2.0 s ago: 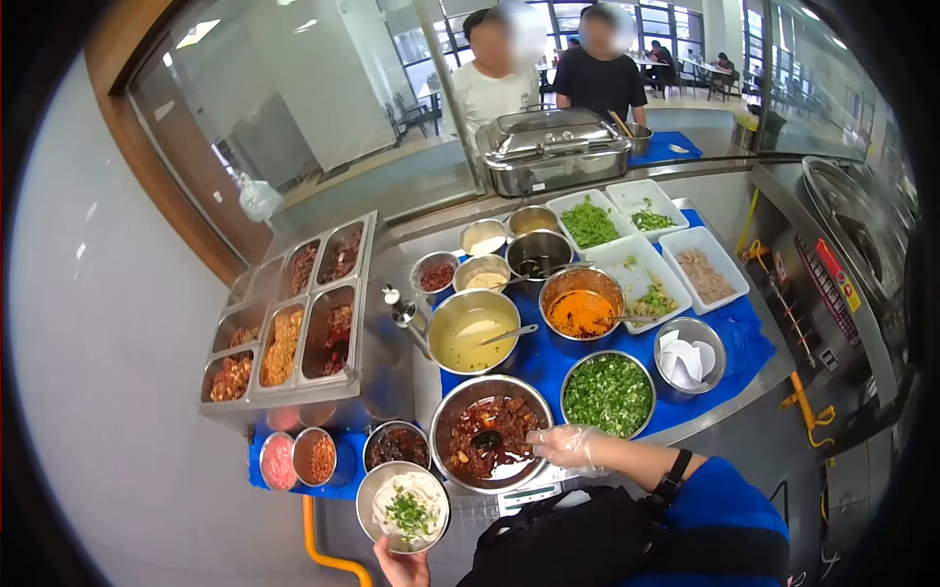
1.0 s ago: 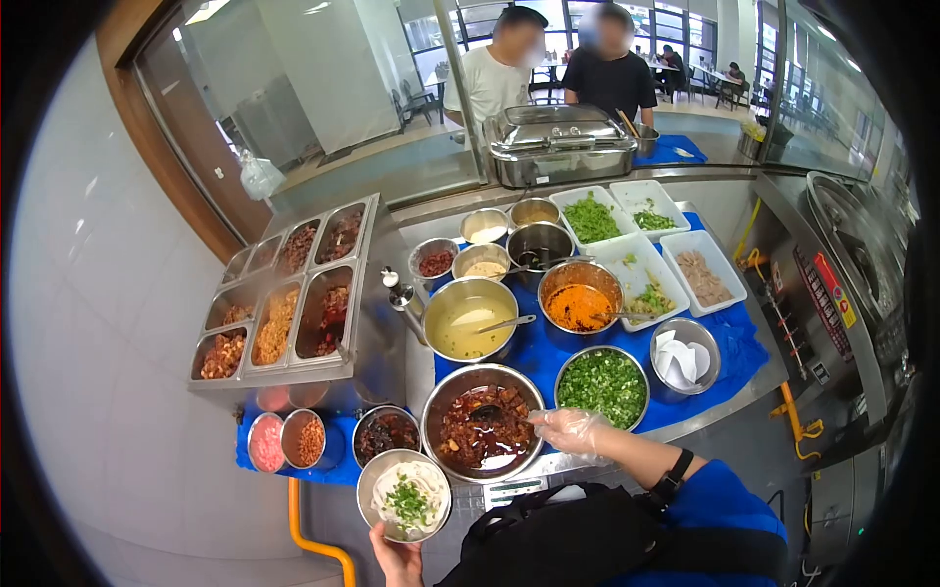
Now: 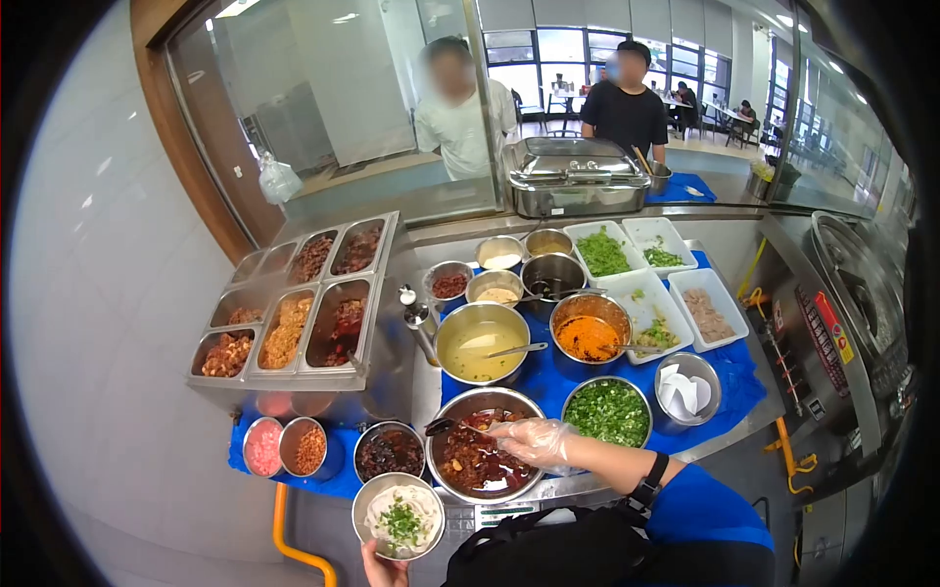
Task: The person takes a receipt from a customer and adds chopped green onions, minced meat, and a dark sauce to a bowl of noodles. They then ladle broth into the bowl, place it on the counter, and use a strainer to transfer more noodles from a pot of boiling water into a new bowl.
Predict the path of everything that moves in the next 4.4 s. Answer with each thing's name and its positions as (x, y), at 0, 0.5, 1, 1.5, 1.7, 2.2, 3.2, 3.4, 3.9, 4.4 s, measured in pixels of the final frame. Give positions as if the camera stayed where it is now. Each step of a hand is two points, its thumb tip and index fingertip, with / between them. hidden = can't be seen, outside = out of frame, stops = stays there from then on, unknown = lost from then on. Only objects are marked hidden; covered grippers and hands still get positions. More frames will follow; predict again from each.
steel bowl of noodles: (398, 517) (406, 512) (416, 509) (414, 507) (414, 504) (415, 502) (425, 520) (425, 517) (427, 509) (427, 508)
steel serving ladle: (461, 427) (485, 426) (501, 427) (506, 421) (506, 426) (508, 423) (395, 440) (387, 456) (393, 433) (416, 444)
left hand: (371, 540)/(381, 526) (375, 536)/(387, 521) (386, 534)/(396, 517) (384, 532)/(396, 515) (384, 530)/(395, 513) (388, 524)/(399, 512) (396, 534)/(391, 517) (397, 529)/(385, 509) (397, 517)/(383, 494) (396, 514)/(384, 493)
right hand: (504, 445)/(493, 435) (525, 443)/(515, 433) (542, 443)/(531, 433) (544, 439)/(534, 427) (543, 443)/(533, 431) (543, 441)/(535, 431) (414, 446)/(408, 441) (436, 461)/(396, 450) (407, 438)/(406, 433) (415, 444)/(422, 447)

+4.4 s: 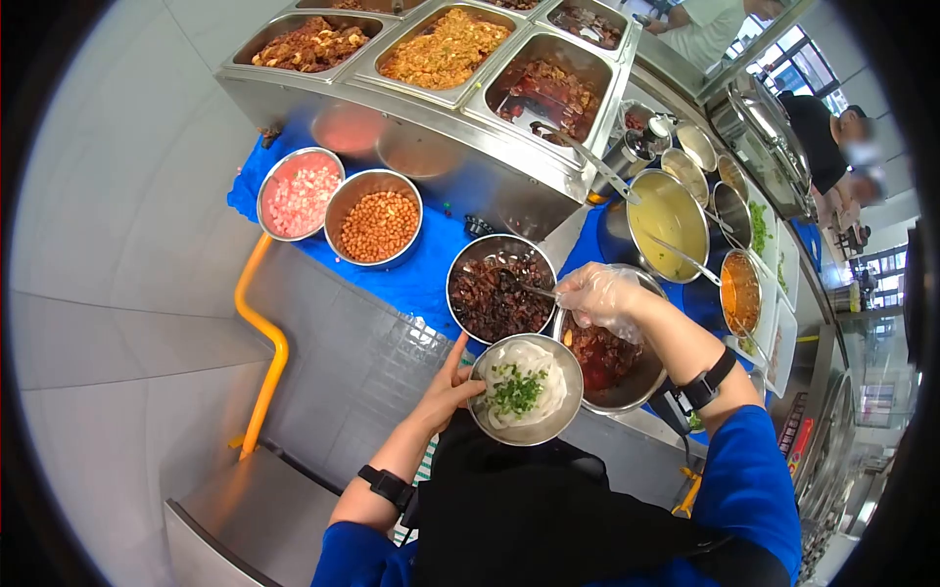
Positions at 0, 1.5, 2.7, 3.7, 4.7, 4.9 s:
steel bowl of noodles: (526, 389) (493, 336) (642, 386) (704, 285) (701, 236) (709, 220)
steel serving ladle: (532, 288) (529, 327) (598, 381) stops
long thin seasoning spoon: (732, 229) (732, 229) (732, 229) (711, 188) (743, 184) (785, 192)
left hand: (484, 383)/(461, 335) (452, 366)/(432, 338) (620, 410)/(616, 376) (705, 298)/(671, 275) (698, 237)/(670, 220) (705, 221)/(680, 209)
right hand: (561, 301)/(561, 308) (597, 403)/(582, 372) (808, 450)/(837, 439) (727, 190)/(725, 188) (765, 187)/(758, 188) (810, 201)/(800, 198)

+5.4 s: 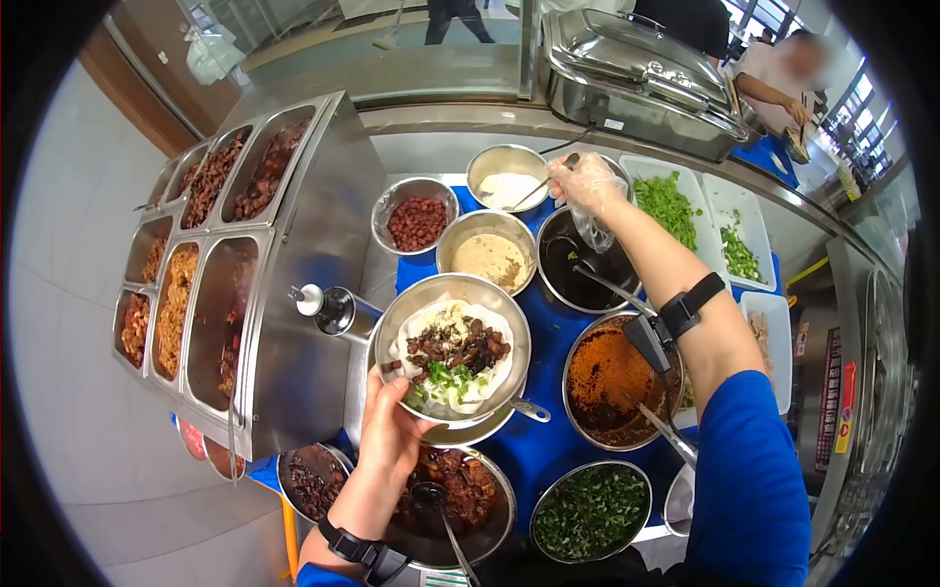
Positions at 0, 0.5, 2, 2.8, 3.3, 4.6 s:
steel bowl of noodles: (449, 348) (456, 330) (505, 313) (524, 493) (778, 540) (805, 446)
long thin seasoning spoon: (539, 185) (538, 173) (614, 182) hidden hidden hidden
left hand: (404, 378)/(398, 351) (409, 360)/(403, 336) (454, 344)/(446, 324) (471, 565)/(473, 507) (764, 582)/(756, 552) (808, 475)/(790, 471)
right hand: (549, 166)/(550, 176) (585, 146)/(584, 154) (695, 166)/(680, 167) (776, 386)/(758, 367) (808, 514)/(803, 502) (829, 370)/(827, 347)

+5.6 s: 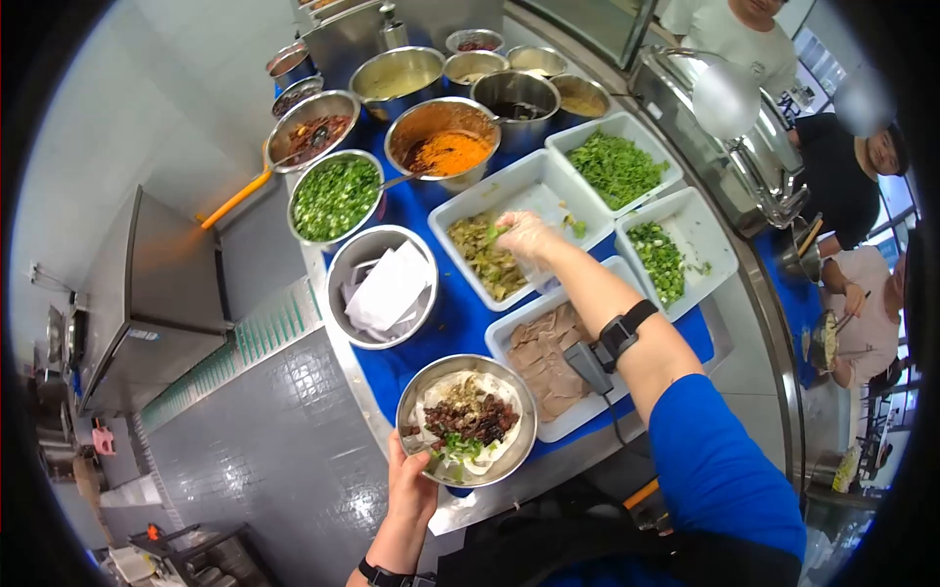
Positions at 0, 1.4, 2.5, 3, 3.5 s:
steel bowl of noodles: (466, 420) (727, 444) (482, 461) (711, 443) (799, 462)
handful of pickled vegetables: hidden hidden (535, 256) (767, 482) (859, 498)
left hand: (426, 453)/(412, 419) (710, 500)/(667, 451) (425, 503)/(401, 457) (679, 478)/(660, 420) (807, 464)/(795, 434)
right hand: (494, 254)/(492, 231) (855, 278)/(852, 267) (533, 291)/(509, 270) (785, 467)/(785, 436) unknown

